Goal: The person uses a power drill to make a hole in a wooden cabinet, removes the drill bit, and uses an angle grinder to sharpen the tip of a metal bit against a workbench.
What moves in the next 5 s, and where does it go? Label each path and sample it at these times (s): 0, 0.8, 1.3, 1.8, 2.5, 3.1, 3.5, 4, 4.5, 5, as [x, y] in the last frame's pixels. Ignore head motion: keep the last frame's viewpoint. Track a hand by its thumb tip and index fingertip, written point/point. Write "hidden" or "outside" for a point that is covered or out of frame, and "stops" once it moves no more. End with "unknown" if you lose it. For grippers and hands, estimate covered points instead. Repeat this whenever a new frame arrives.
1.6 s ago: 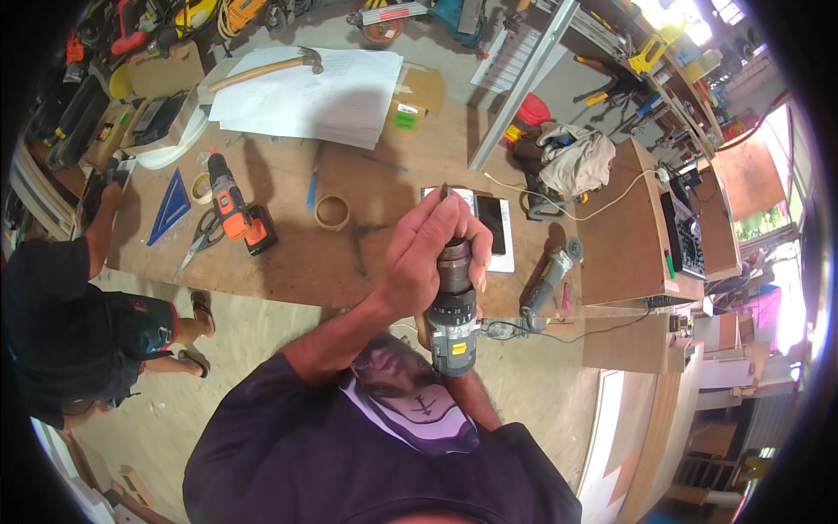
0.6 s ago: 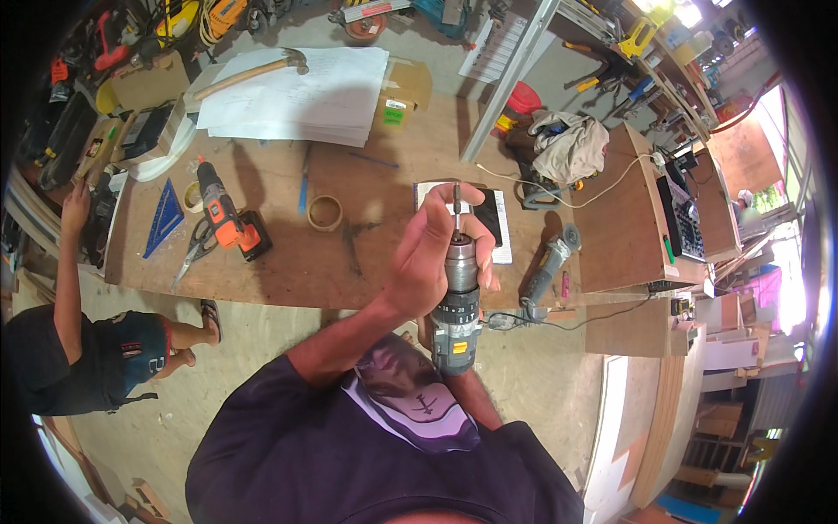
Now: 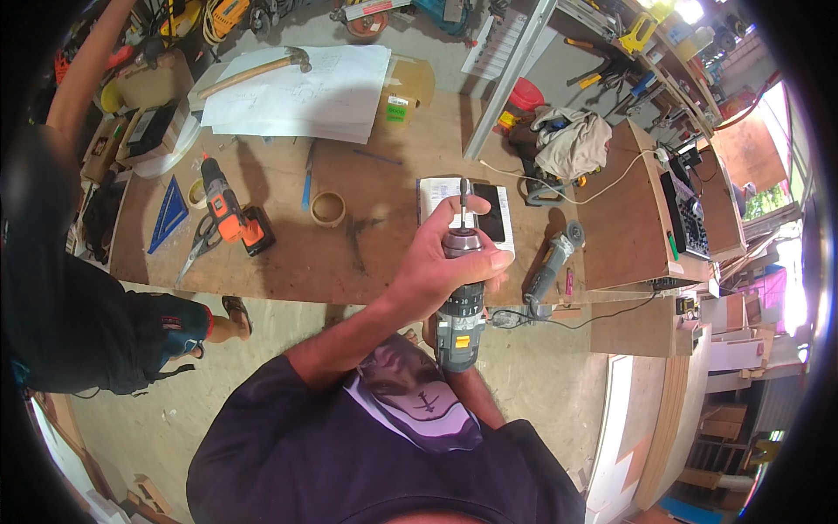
grey and yellow cordless drill: [460, 314] [454, 298] [430, 282] [453, 264] [306, 352] outside outside outside outside outside
silver drill bit: [463, 202] hidden hidden hidden hidden outside outside outside outside outside
left hand: [499, 257]/[489, 211] [414, 283]/[441, 224] [413, 229]/[417, 224] [463, 181]/[458, 181] [272, 371]/[239, 363] outside outside outside unknown
right hand: [420, 309]/[435, 296] [430, 312]/[442, 297] [403, 298]/[412, 281] [433, 277]/[422, 255] [312, 377]/[308, 357] outside outside outside outside outside

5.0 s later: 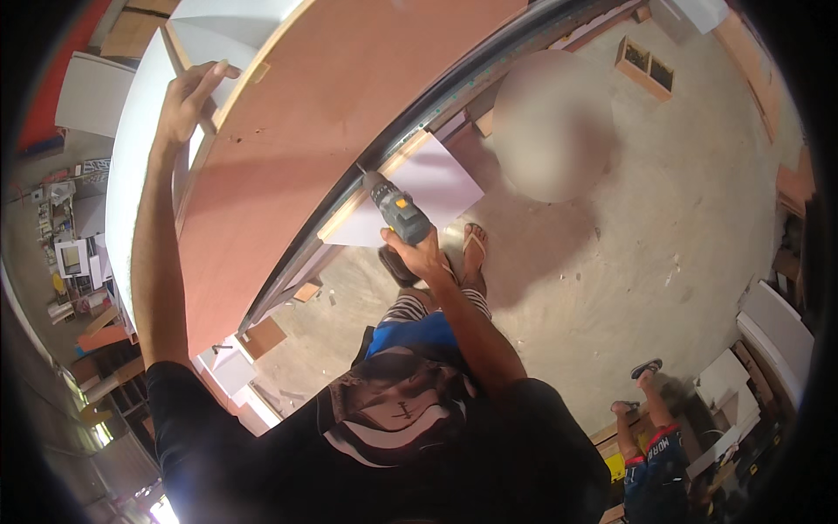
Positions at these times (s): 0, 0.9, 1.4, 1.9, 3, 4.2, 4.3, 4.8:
grey and yellow cordless drill: [399, 220] [393, 211] [343, 215] [334, 227] [349, 221] [381, 233] [381, 230] [413, 223]
silver drill bit: [361, 169] [366, 153] [284, 137] [286, 147] [301, 150] [322, 155] [321, 154] [367, 174]
left hand: [222, 68]/[229, 75] [239, 57]/[238, 84] [257, 86]/[255, 97] [257, 94]/[242, 109] [259, 95]/[240, 116] [272, 169]/[297, 163] [270, 161]/[296, 153] [321, 212]/[336, 208]
right hand: [383, 234]/[391, 225] [384, 208]/[381, 205] [319, 240]/[326, 241] [328, 235]/[331, 211] [342, 227]/[353, 171] [367, 261]/[374, 224] [366, 260]/[374, 222] [402, 247]/[411, 234]

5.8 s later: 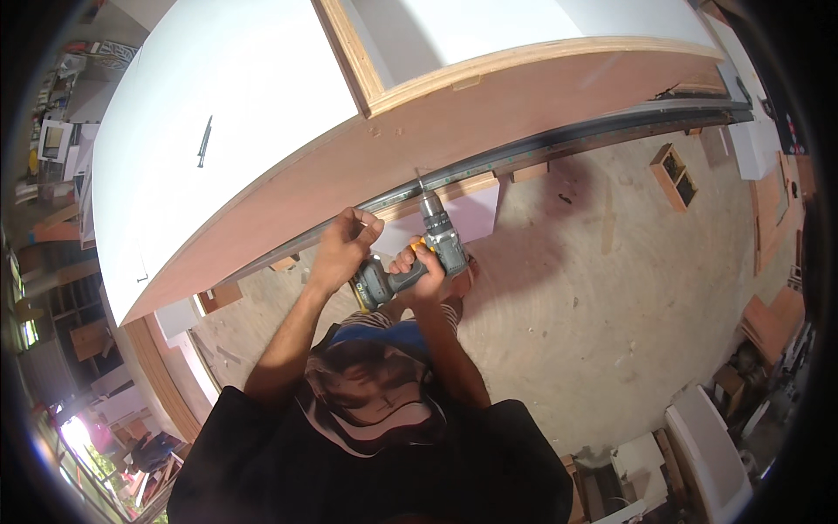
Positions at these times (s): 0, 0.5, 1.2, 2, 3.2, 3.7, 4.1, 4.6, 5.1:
grey and yellow cordless drill: [429, 252] [426, 231] [434, 286] [443, 384] [576, 491] [577, 507] outside outside outside
silver drill bit: [420, 179] [422, 180] [426, 205] [458, 263] [616, 432] [604, 470] [602, 504] outside outside
left hand: [381, 223]/[374, 226] [396, 223]/[383, 224] [415, 168]/[418, 176] [241, 177]/[241, 145] [595, 258]/[605, 226] [529, 257]/[532, 250] [604, 319]/[607, 316] outside outside
right hand: [422, 248]/[414, 239] [420, 255]/[415, 255] [426, 270]/[419, 265] [504, 332]/[492, 307] [536, 379]/[554, 372] [548, 426]/[557, 428] [572, 474]/[567, 473] outside outside

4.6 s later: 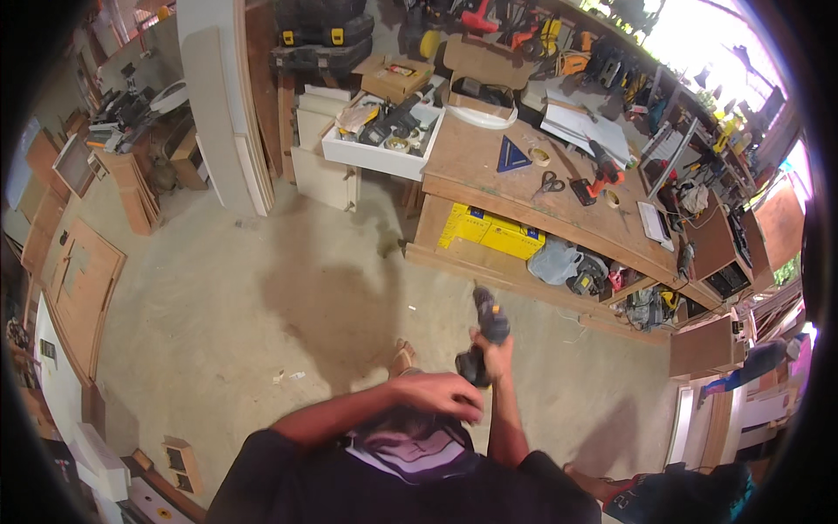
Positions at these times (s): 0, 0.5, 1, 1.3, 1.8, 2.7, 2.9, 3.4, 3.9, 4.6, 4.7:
grey and yellow cordless drill: [487, 327] [487, 127] [477, 105] [477, 103] [475, 101] [474, 69] stops
silver drill bit: [465, 253] [502, 98] [493, 95] stops
left hand: [477, 420]/[474, 419] [441, 230]/[438, 237] [422, 116]/[424, 119] [424, 138]/[423, 140] [425, 137]/[425, 137] [431, 67]/[440, 72] [435, 65]/[444, 70] [436, 60]/[445, 64] stops
right hand: [474, 331]/[481, 332] [475, 141]/[481, 137] [473, 151]/[477, 149] [472, 156]/[477, 153] [474, 152]/[478, 150] [453, 141]/[455, 145] [457, 92]/[451, 95] [458, 79]/[447, 84] [447, 76]/[446, 79] stops

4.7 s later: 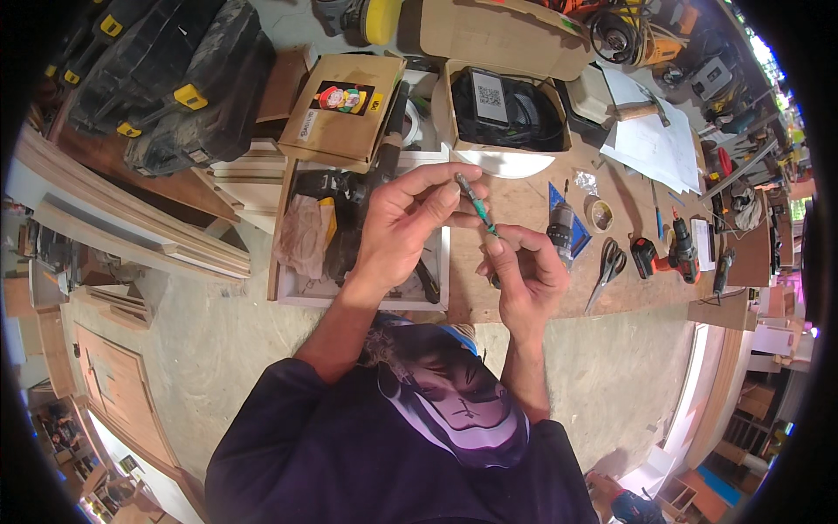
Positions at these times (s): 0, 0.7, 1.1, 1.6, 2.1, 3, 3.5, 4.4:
metal bit with green band: [478, 207] [475, 212] [477, 216] [478, 219] [484, 221] [485, 221] [466, 227] [488, 217]
left hand: [452, 189]/[473, 171] [436, 178]/[449, 167] [433, 180]/[448, 168] [444, 188]/[448, 172] [464, 201]/[457, 177] [469, 199]/[458, 179] [452, 203]/[437, 192] [450, 193]/[446, 179]
right hand: [493, 243]/[497, 230] [486, 262]/[508, 216] [488, 261]/[504, 221] [493, 255]/[502, 228] [496, 256]/[501, 237] [496, 253]/[494, 234] [478, 252]/[467, 242] [507, 244]/[507, 223]

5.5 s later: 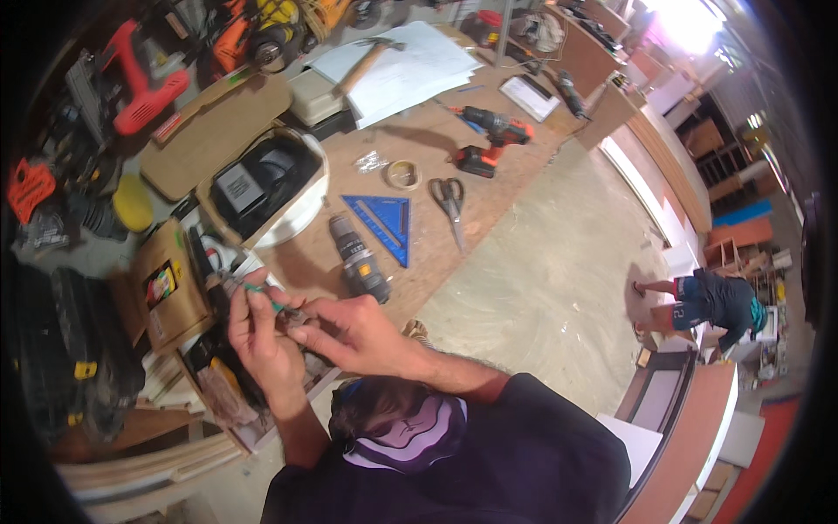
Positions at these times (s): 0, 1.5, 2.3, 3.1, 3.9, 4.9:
metal bit with green band: [268, 300] [568, 194] [549, 128] [559, 93] [579, 77] [553, 130]
grey corded angle grinder: [571, 96] [571, 96] [571, 96] [571, 96] [563, 96] [598, 115]
left hand: [251, 293]/[262, 272] [572, 200]/[567, 199] [555, 127]/[554, 133] [563, 92]/[556, 90] [580, 77]/[574, 71] [553, 132]/[549, 128]
right hand: [302, 335]/[296, 313] [486, 253]/[487, 251] [534, 212]/[536, 215] [571, 101]/[574, 100] [554, 99]/[553, 102] [593, 118]/[588, 120]

